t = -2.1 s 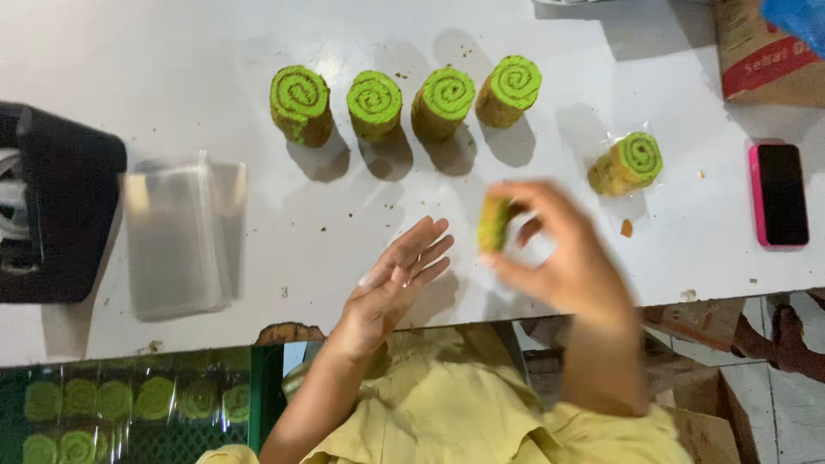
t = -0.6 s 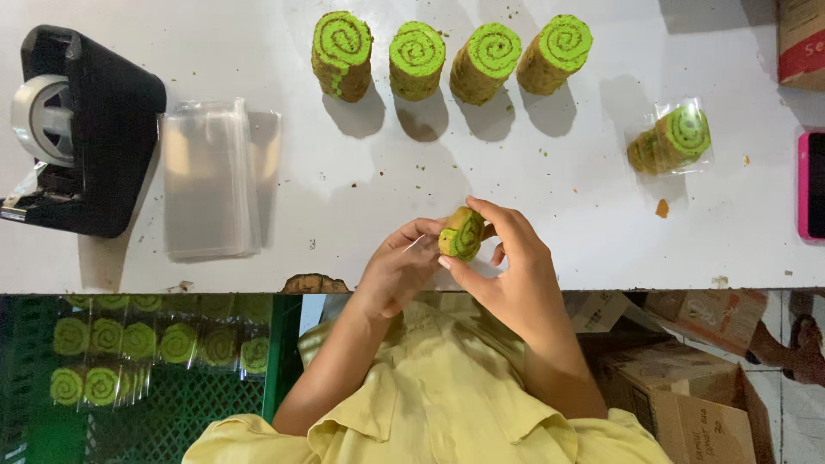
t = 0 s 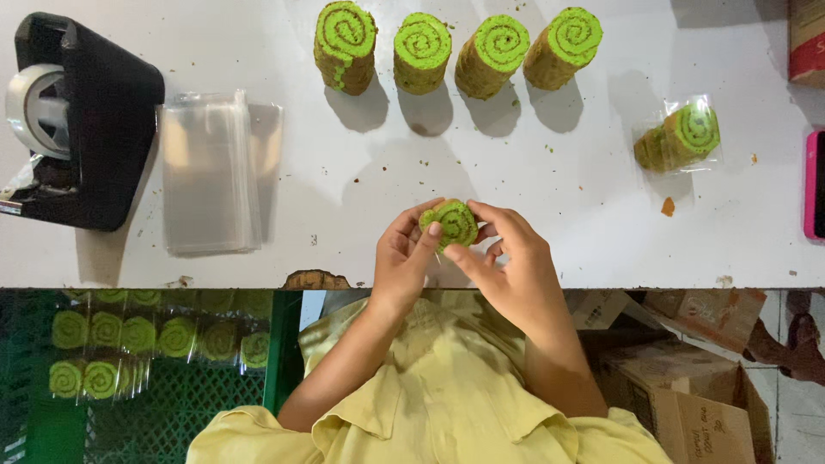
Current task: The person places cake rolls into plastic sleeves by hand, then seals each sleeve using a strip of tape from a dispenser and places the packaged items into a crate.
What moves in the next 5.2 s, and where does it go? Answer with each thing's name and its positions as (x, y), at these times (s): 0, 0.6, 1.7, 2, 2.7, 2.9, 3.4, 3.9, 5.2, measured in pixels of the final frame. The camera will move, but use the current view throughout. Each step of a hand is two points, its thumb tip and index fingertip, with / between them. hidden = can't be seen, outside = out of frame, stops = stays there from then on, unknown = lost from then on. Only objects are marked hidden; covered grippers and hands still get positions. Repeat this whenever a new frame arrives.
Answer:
green swirl cake slice: (450, 226) (447, 236) (453, 255) (453, 253) (441, 240) (445, 243) (453, 242) (349, 241) (289, 241)
clear plastic sleeve: (445, 233) (447, 241) (456, 256) (454, 255) (441, 242) (445, 245) (453, 243) (353, 244) (297, 242)
left hand: (437, 222)/(440, 199) (447, 234)/(444, 209) (456, 255)/(447, 213) (459, 262)/(449, 213) (438, 250)/(418, 192) (440, 253)/(398, 184) (434, 254)/(429, 232) (303, 257)/(296, 228) (25, 207)/(41, 224)
right hand: (451, 249)/(470, 203) (469, 239)/(478, 213) (471, 246)/(470, 263) (465, 250)/(466, 262) (448, 256)/(459, 226) (448, 263)/(453, 242) (453, 252)/(463, 233) (354, 246)/(366, 232) (299, 245)/(296, 225)

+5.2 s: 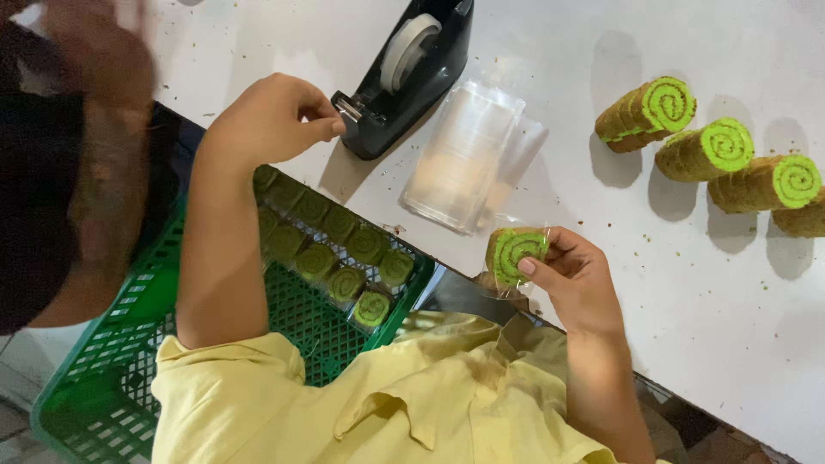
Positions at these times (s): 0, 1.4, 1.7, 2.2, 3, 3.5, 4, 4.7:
green swirl cake slice: (517, 254) (647, 328) (697, 366) (732, 411) outside outside stops
clear plastic sleeve: (517, 256) (642, 329) (689, 365) (724, 407) outside outside stops
clear plastic sleeve: hidden hidden hidden hidden hidden hidden (470, 151) (597, 344)
left hand: (341, 121)/(335, 137) (629, 339)/(681, 256) (679, 368)/(745, 290) (784, 457)/(799, 369) (773, 379)/(761, 308) outside (480, 195)/(498, 162) (593, 325)/(609, 333)
right hand: (523, 261)/(524, 242) (643, 347)/(658, 330) (690, 388)/(711, 373) (742, 434)/(739, 403) outside outside/(771, 330) (764, 377)/(616, 334) (688, 352)/(649, 286)

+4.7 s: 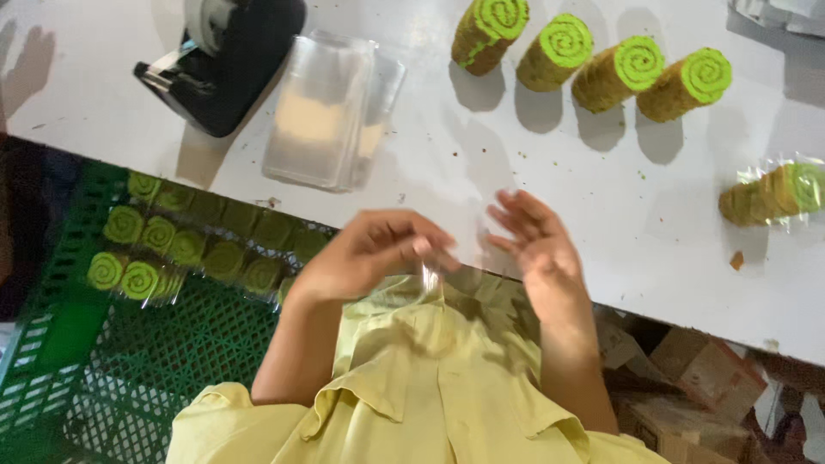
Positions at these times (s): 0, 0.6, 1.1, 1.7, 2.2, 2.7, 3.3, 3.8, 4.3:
green swirl cake slice: (705, 76) (705, 76) (710, 81) (729, 77) (579, 197) (571, 200) (540, 198) (530, 206) (526, 217)
clear plastic sleeve: (445, 264) (516, 264) (538, 217) (556, 183) (573, 205) (537, 215) (534, 206) (529, 213) (529, 220)
left hand: (436, 246)/(456, 250) (497, 245)/(526, 230) (529, 234)/(558, 198) (540, 210)/(567, 164) (574, 232)/(590, 160) (534, 211)/(558, 175) (520, 199)/(519, 159) (530, 204)/(525, 181) (531, 212)/(524, 178)
right hand: (543, 252)/(512, 199) (554, 254)/(552, 249) (707, 121)/(702, 48) (713, 94)/(741, 55) (574, 199)/(591, 170) (570, 195)/(586, 173) (558, 203)/(571, 179) (554, 208)/(562, 187) (605, 196)/(620, 184)

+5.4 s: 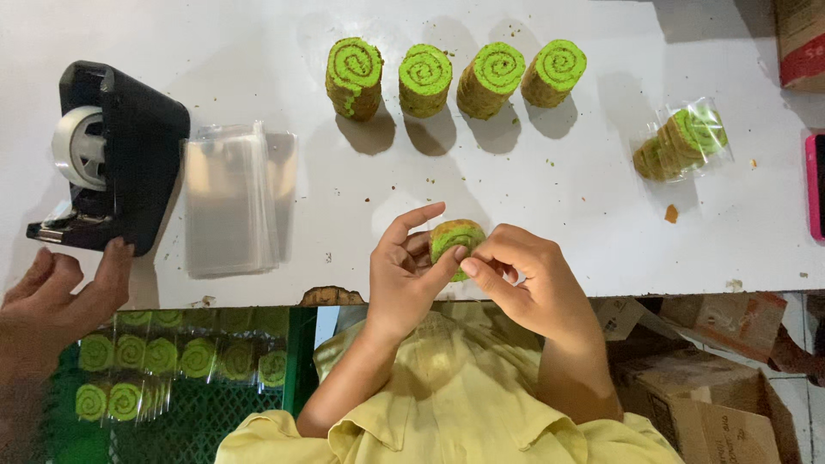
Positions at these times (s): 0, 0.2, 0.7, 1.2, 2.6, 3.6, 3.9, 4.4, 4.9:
green swirl cake slice: (456, 246) (458, 251) (456, 250) (462, 249) (472, 240) (325, 250) (320, 252) (323, 247) (332, 245)
clear plastic sleeve: (456, 247) (458, 251) (457, 250) (463, 253) (472, 244) (326, 252) (320, 252) (323, 247) (332, 245)
strip of clear tape: hidden hidden hidden hidden hidden hidden (63, 200) (62, 201) (67, 223)
left hand: (462, 248)/(446, 207) (458, 257)/(444, 214) (447, 248)/(446, 210) (453, 252)/(442, 215) (453, 242)/(436, 210) (133, 244)/(122, 231) (25, 200)/(65, 203) (56, 208)/(61, 217) (67, 234)/(78, 244)
right hand: (470, 263)/(476, 279) (460, 275)/(477, 285) (489, 254)/(498, 237) (480, 256)/(479, 240) (476, 249)/(486, 227) (327, 257)/(339, 233) (329, 255)/(327, 231) (331, 248)/(332, 224) (341, 247)/(342, 224)

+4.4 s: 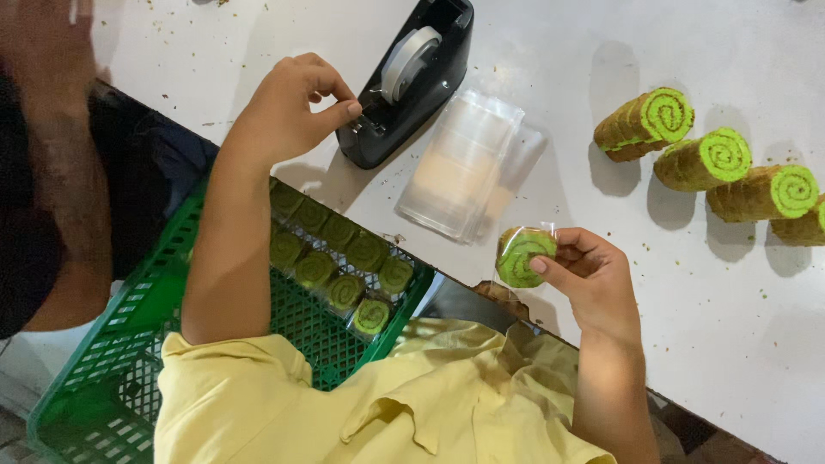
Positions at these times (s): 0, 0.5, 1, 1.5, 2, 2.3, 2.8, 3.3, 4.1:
green swirl cake slice: (526, 256) (536, 260) (542, 268) (570, 291) (618, 321) (650, 349) (716, 395) (722, 407) (786, 331)
clear plastic sleeve: (526, 256) (536, 260) (542, 268) (569, 293) (614, 326) (645, 354) (713, 399) (721, 410) (784, 333)
strip of clear tape: (362, 101) (348, 119) (347, 121) (339, 114) (448, 278) (638, 387) hidden hidden hidden
left hand: (356, 105)/(351, 113) (344, 129)/(341, 140) (340, 125)/(336, 135) (338, 117)/(338, 128) (448, 275)/(450, 265) (632, 397)/(650, 382) (733, 431)/(763, 361) (734, 430)/(730, 336) (708, 322)/(695, 294)
right hand: (536, 263)/(547, 242) (547, 268)/(557, 248) (554, 278)/(564, 256) (587, 308)/(599, 283) (628, 342)/(649, 316) (666, 373)/(689, 350) (723, 410)/(748, 399) (733, 432)/(763, 416) (813, 338)/outside

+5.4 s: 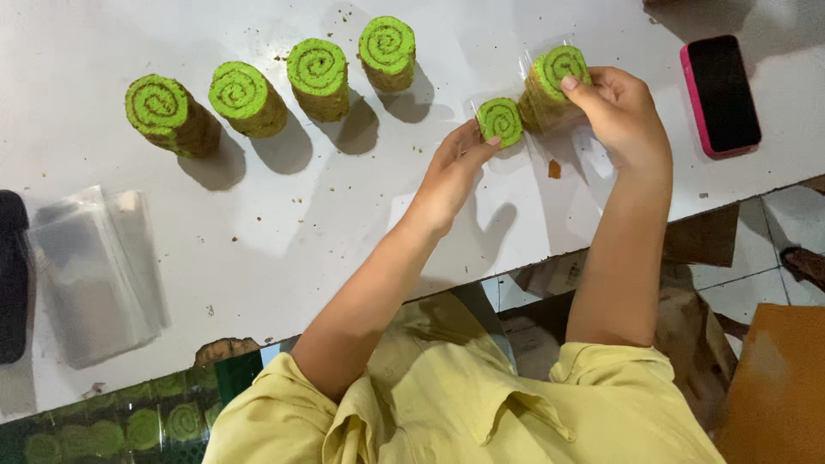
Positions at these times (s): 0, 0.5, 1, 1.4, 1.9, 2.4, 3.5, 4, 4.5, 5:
green swirl cake slice: (387, 44) (387, 44) (387, 44) (387, 44) (387, 44) (387, 44) (394, 54) (394, 82) (327, 241) (332, 239)
clear plastic sleeve: hidden hidden (58, 294) (89, 288) (182, 390) (300, 343) (302, 248) (280, 240) (294, 284) (278, 299)
left hand: (496, 139)/(494, 117) (499, 278)/(490, 179) (120, 304)/(92, 273) (122, 318)/(104, 296) (183, 373)/(196, 349) (223, 361)/(305, 290) (296, 266)/(314, 207) (295, 269)/(279, 199) (323, 293)/(295, 228) (246, 318)/(304, 231)
right hand: (568, 80)/(565, 81) (530, 274)/(457, 185) (377, 333)/(268, 343) (353, 307)/(267, 319) (306, 335)/(284, 263) (357, 301)/(359, 285) (406, 75)/(373, 49) (396, 98)/(393, 58) (320, 257)/(329, 204) (324, 245)/(336, 201)

